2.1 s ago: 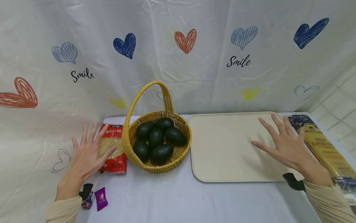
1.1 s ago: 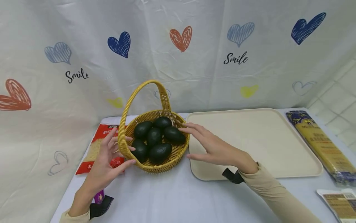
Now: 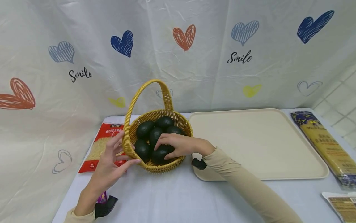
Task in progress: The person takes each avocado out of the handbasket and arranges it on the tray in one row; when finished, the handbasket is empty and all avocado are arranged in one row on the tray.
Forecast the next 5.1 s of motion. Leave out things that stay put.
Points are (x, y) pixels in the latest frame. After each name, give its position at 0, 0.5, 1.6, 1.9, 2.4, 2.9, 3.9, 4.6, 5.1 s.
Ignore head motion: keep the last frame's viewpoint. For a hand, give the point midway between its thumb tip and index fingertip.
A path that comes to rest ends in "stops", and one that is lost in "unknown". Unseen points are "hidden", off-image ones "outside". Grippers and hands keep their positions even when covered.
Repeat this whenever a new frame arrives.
dark green avocado: (161, 154) (161, 155) (178, 135) (202, 133) (218, 143) (211, 149) (204, 142) (201, 139) (199, 138)
right hand: (164, 156) (162, 159) (178, 138) (202, 135) (218, 144) (213, 150) (208, 139) (203, 138) (201, 136)

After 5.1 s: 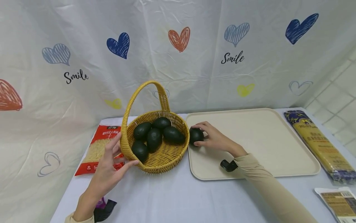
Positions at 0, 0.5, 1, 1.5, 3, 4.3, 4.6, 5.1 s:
dark green avocado: (174, 136) (174, 136) (174, 136) (172, 135) (165, 147) (228, 131) (228, 139) (222, 146)
right hand: (198, 136) (200, 136) (196, 129) (175, 134) (165, 151) (230, 129) (228, 138) (226, 145)

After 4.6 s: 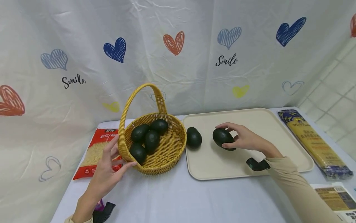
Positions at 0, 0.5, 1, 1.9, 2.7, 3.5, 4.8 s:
dark green avocado: (224, 139) (218, 145) (214, 138) (210, 133) (212, 138) (209, 136) (208, 137)
right hand: (224, 138) (222, 144) (221, 134) (211, 131) (214, 135) (212, 134) (203, 118)

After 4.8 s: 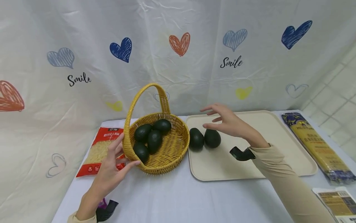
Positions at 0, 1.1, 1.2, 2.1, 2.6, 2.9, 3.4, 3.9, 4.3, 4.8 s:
dark green avocado: (141, 152) (141, 152) (141, 152) (155, 158) (157, 156) (158, 157) (164, 147) (209, 130) (236, 129) (232, 136)
right hand: (207, 119) (141, 156) (140, 157) (158, 162) (160, 160) (158, 160) (164, 147) (211, 129) (238, 124) (234, 131)

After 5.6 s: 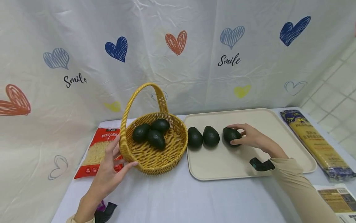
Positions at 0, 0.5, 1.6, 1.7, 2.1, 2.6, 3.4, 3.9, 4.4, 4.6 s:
dark green avocado: (156, 139) (156, 139) (156, 139) (156, 139) (156, 139) (156, 139) (155, 140) (154, 142) (155, 148) (154, 151)
right hand: (234, 135) (231, 135) (232, 134) (232, 134) (233, 132) (226, 117) (160, 140) (156, 144) (159, 149) (160, 150)

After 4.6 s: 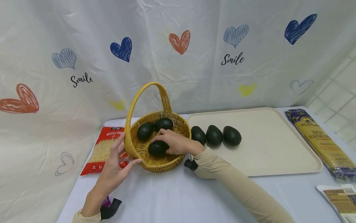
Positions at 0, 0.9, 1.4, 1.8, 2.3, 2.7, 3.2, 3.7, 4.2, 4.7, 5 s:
dark green avocado: (158, 148) (158, 150) (157, 150) (156, 149) (154, 150) (157, 147) (201, 128) (254, 127) (253, 133) stops
right hand: (163, 148) (157, 151) (155, 151) (156, 150) (154, 150) (158, 148) (202, 125) (256, 123) (256, 129) stops

